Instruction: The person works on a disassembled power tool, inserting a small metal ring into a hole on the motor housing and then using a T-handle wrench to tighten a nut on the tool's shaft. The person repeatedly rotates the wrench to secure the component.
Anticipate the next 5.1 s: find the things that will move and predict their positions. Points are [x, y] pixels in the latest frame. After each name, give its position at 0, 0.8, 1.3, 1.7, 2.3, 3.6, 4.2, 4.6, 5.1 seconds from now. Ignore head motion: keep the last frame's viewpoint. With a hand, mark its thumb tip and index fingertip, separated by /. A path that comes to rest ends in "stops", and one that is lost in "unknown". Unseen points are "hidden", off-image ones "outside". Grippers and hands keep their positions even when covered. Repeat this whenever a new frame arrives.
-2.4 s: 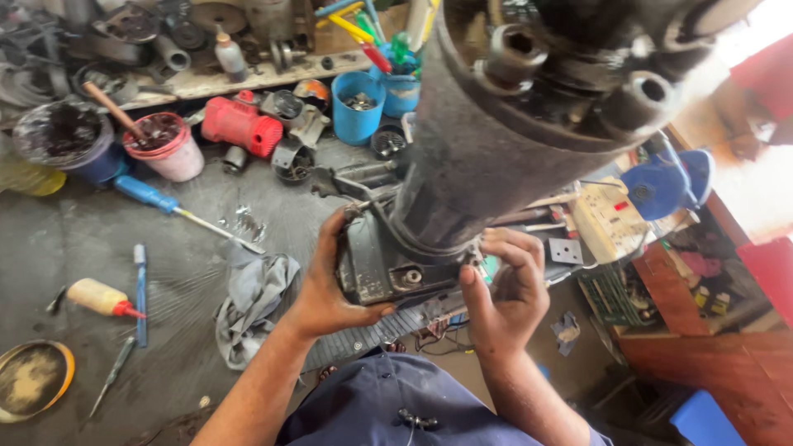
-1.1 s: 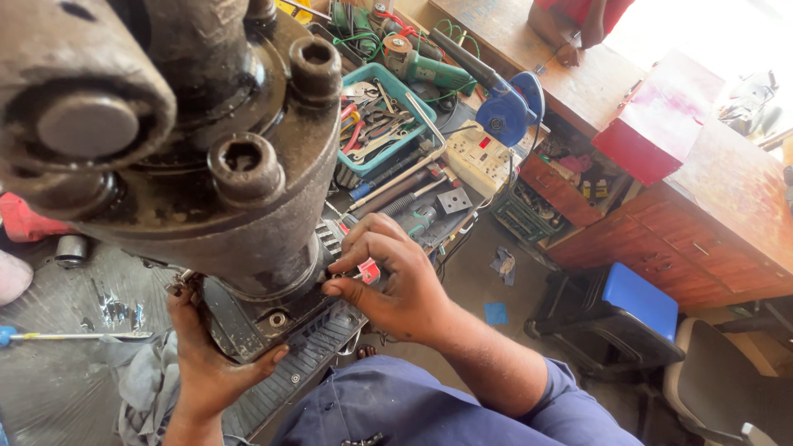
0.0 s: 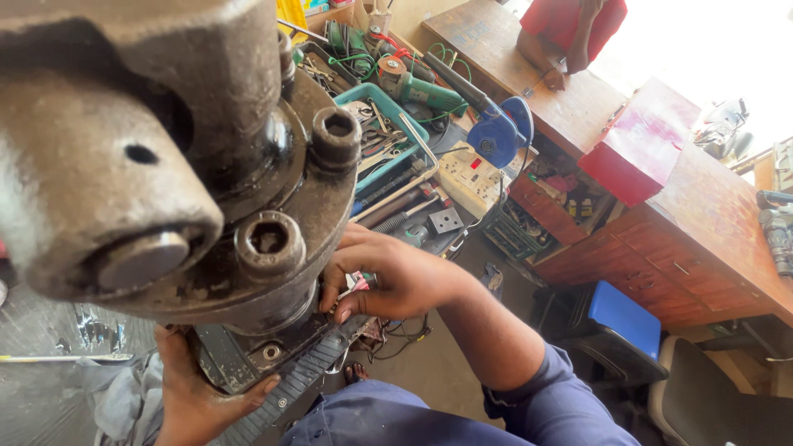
grey and red demolition hammer: [229, 266] [226, 247] [219, 263] [278, 294] [302, 263] [175, 422] [164, 445] [170, 435] [172, 427]
left hand: [275, 379]/[188, 306] [276, 379]/[182, 310] [259, 340]/[161, 265] [362, 286]/[303, 225] [344, 263]/[322, 224] outside outside outside outside
right hand: [338, 322]/[332, 306] [347, 334]/[369, 313] [410, 230]/[352, 213] [413, 289]/[362, 187] [386, 289]/[381, 211] [254, 420]/[215, 383] [258, 425]/[219, 384] [260, 415]/[246, 373] outside/[237, 399]

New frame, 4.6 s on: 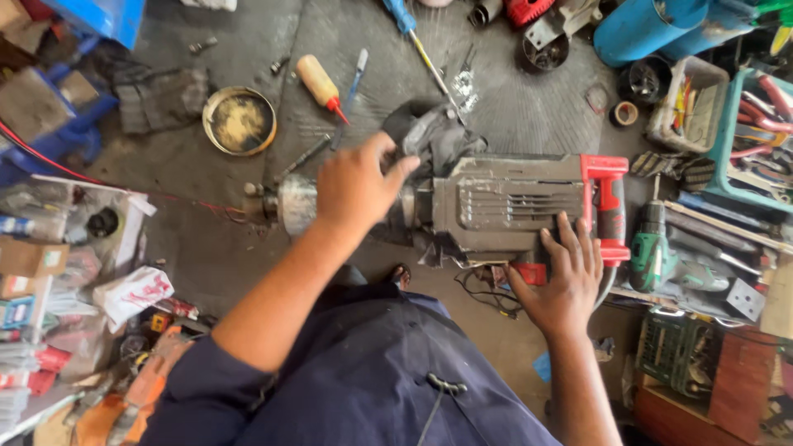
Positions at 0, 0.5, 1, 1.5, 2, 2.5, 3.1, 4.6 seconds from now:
L-shaped steel socket wrench: [737, 232] [737, 232] [737, 232] [737, 232] [737, 232] outside [444, 305] [359, 316]
dark socket-head bolt: [279, 64] [279, 64] [291, 95] [307, 133] [310, 268] [391, 237] [390, 243] hidden
left hand: [420, 159]/[392, 150] [296, 56]/[284, 33] [297, 44]/[289, 41] [331, 126]/[327, 123] [335, 262]/[335, 253] [392, 245]/[399, 236] [387, 256]/[397, 248] [408, 279]/[416, 241]
right hand: [512, 267]/[545, 234] [487, 281]/[529, 244] [511, 255]/[541, 210] [728, 262]/[762, 257] [770, 247]/[775, 218] outside [433, 367]/[438, 379] [327, 334]/[316, 336]

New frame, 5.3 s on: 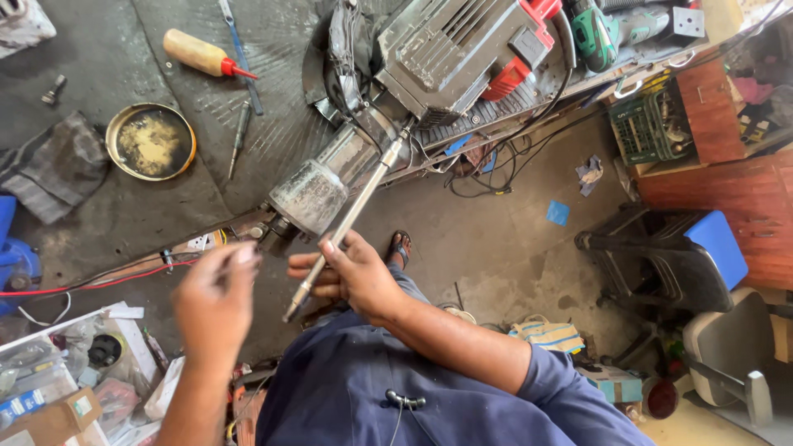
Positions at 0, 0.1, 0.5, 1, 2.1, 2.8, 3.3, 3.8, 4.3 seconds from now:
grey and red demolition hammer: [399, 87] [399, 87] [399, 87] [400, 88] [414, 99] [435, 93] [441, 83] stops
L-shaped steel socket wrench: [347, 223] [339, 221] [333, 219] [343, 223] [376, 226] [394, 218] [398, 218] [389, 220] [392, 218]
left hand: [245, 253]/[248, 242] [223, 264]/[232, 260] [262, 246]/[280, 250] [289, 251]/[270, 210] [300, 262]/[311, 268] [302, 303]/[294, 292] [445, 377]/[442, 324] [234, 265]/[282, 237] [421, 397]/[435, 320]
right hand: [327, 242]/[322, 243] [321, 229]/[313, 233] [317, 225]/[309, 221] [326, 228]/[321, 221] [367, 241]/[377, 244] [346, 276]/[326, 273] [367, 267]/[348, 266] [376, 267]/[366, 264] [370, 265]/[364, 257]

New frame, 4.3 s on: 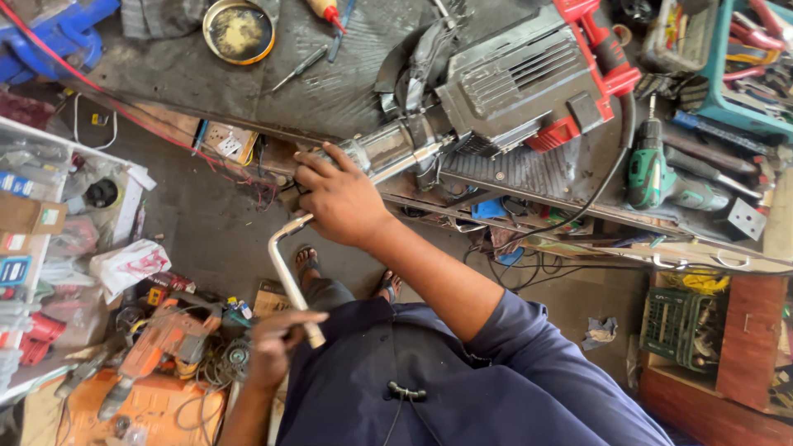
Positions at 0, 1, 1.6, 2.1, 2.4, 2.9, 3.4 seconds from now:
left hand: [258, 339]/[331, 302] [268, 302]/[328, 265] [123, 213]/[209, 194] [240, 199]/[305, 214] [123, 127]/[206, 133] [252, 243]/[319, 228] [82, 234]/[214, 189]

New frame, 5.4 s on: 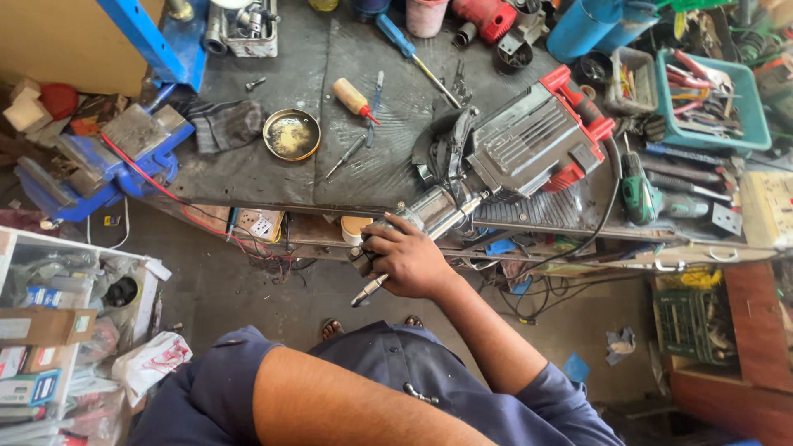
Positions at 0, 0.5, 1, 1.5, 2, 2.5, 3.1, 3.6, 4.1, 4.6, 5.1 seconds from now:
L-shaped steel socket wrench: [415, 248] [415, 247] [417, 249] [423, 245] [428, 239] [424, 244] [423, 247] [423, 247] [425, 248] [422, 245] [432, 243]
left hand: outside outside [339, 376]/[324, 353] [402, 319]/[400, 280] [487, 344]/[489, 314] outside/[520, 443] [386, 321]/[388, 323] [333, 303]/[360, 289] [336, 326]/[385, 281] [357, 275]/[381, 299] [328, 245]/[328, 238]
right hand: [384, 281]/[374, 274] [384, 281]/[375, 275] [387, 283]/[377, 276] [389, 286]/[383, 276] [388, 279]/[385, 272] [392, 280]/[385, 272] [389, 282]/[384, 277] [390, 282]/[388, 276] stops

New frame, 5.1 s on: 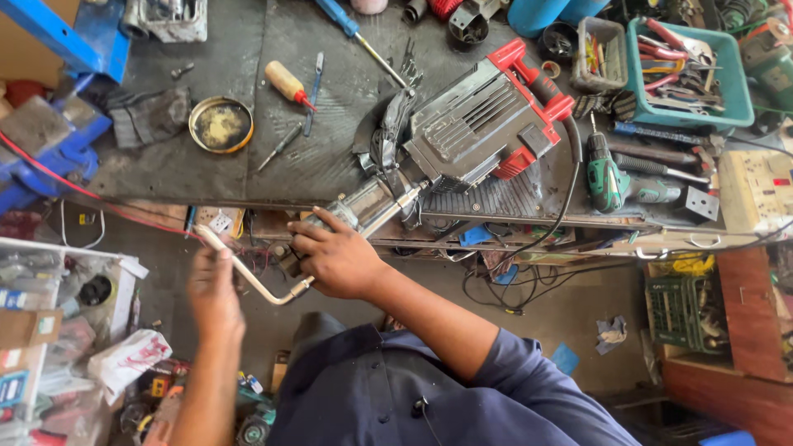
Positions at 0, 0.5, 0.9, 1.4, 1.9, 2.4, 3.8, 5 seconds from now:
left hand: [231, 245]/[234, 237] [295, 307]/[337, 296] [139, 255]/[223, 265] [226, 246]/[270, 239] [283, 312]/[341, 301] [190, 283]/[215, 257] [288, 366]/[322, 332] [278, 293]/[329, 285]

